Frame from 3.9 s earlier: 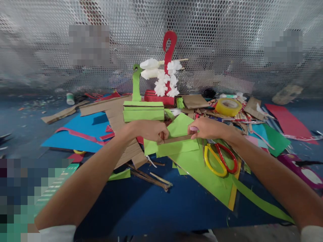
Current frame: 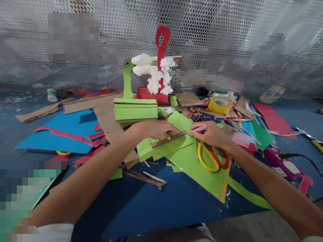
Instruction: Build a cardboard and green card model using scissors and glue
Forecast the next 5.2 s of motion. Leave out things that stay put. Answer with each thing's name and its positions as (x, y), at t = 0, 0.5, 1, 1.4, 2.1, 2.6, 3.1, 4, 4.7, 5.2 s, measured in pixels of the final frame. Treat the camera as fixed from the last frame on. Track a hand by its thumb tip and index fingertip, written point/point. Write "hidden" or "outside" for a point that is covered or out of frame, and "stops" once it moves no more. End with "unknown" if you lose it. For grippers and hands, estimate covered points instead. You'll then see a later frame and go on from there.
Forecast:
pink pen: (199, 129) (198, 128) (199, 128) (194, 130) (182, 135) (185, 129) (186, 128) (176, 134) (194, 114) (186, 126)
right hand: (191, 132)/(190, 134) (190, 131)/(189, 134) (193, 130)/(191, 133) (187, 133)/(186, 135) (175, 139)/(174, 142) (179, 134)/(181, 138) (178, 134)/(180, 139) (170, 140)/(171, 141) (184, 112)/(191, 121) (186, 130)/(189, 132)

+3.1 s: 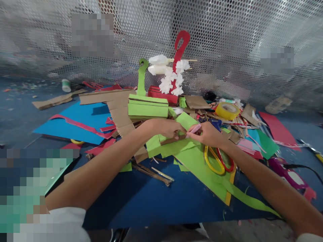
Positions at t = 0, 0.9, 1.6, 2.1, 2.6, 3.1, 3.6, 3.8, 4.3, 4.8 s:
short brown cardboard strip: (175, 139) (175, 139) (177, 138) (176, 138) (176, 139) (176, 138) (177, 138) (177, 138) (176, 137) (182, 137)
pink pen: (195, 129) (186, 134) (206, 116) (194, 127) (191, 125) (189, 125) (188, 125) (189, 125) (190, 125) (198, 124)
left hand: (174, 137)/(181, 139) (173, 137)/(176, 138) (176, 138)/(188, 135) unknown
right hand: (187, 134)/(188, 139) (179, 139)/(179, 140) (197, 113)/(202, 123) (193, 132)/(196, 134) (193, 135)/(192, 133) (193, 134)/(192, 132) (194, 134)/(191, 132) (194, 134)/(192, 132) (193, 133)/(188, 132) (198, 136)/(195, 133)

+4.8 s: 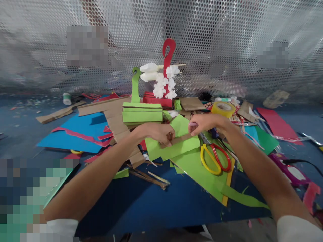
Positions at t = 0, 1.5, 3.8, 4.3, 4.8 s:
pink pen: (193, 125) (186, 117) (190, 118) (185, 123) (185, 147)
left hand: (169, 146)/(170, 144) (176, 149)/(182, 128) (176, 144)/(179, 131) (176, 145)/(179, 130) (176, 146)/(178, 134)
right hand: (193, 137)/(191, 135) (187, 126)/(182, 124) (185, 120)/(184, 121) (182, 126)/(181, 124) (180, 151)/(180, 153)

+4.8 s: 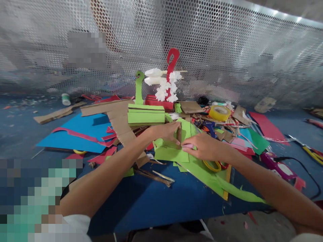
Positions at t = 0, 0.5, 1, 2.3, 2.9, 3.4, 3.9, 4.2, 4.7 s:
pink pen: (188, 146) (187, 132) (190, 157) (190, 153) (187, 155) (191, 154) (192, 152) (189, 153) (193, 151)
right hand: (184, 150)/(183, 152) (184, 134)/(183, 134) (186, 158)/(185, 158) (186, 155)/(183, 154) (183, 157)/(178, 154) (187, 156)/(183, 153) (187, 155)/(183, 152) (185, 155)/(180, 152) (188, 153)/(184, 151)

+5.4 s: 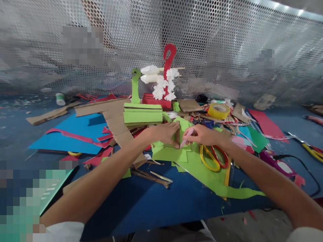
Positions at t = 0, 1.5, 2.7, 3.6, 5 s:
short brown cardboard strip: (177, 135) (168, 142) stops
small light green card piece: (172, 147) (169, 145) (174, 131) (155, 121) (166, 116)
pink pen: (187, 137) (182, 120) (190, 109) (178, 133) (182, 135)
left hand: (178, 150)/(181, 128) (171, 134)/(175, 132) (181, 136)/(177, 130) (158, 123)/(152, 123) (173, 124)/(167, 109)
right hand: (183, 139)/(184, 145) (182, 131)/(179, 121) (182, 118)/(184, 109) (175, 133)/(179, 133) (174, 137)/(177, 127)

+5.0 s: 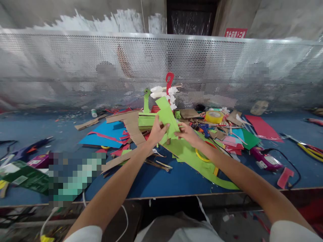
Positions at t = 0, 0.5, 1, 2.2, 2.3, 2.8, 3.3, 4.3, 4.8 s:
small light green card piece: (167, 120) (163, 114) (158, 119) (156, 118) (156, 117) (160, 119) stops
scissors with yellow and red handles: (203, 150) (203, 150) (204, 146) (197, 131) (196, 131) (193, 132) stops
left hand: (172, 124)/(168, 115) (175, 132)/(175, 126) (172, 129)/(171, 122) (167, 123)/(164, 116) (167, 122)/(164, 115) (171, 125)/(169, 117) stops
right hand: (173, 134)/(176, 128) (175, 134)/(177, 126) (197, 147)/(195, 134) (192, 134)/(191, 131) (192, 136)/(192, 134) (189, 136)/(191, 137) stops

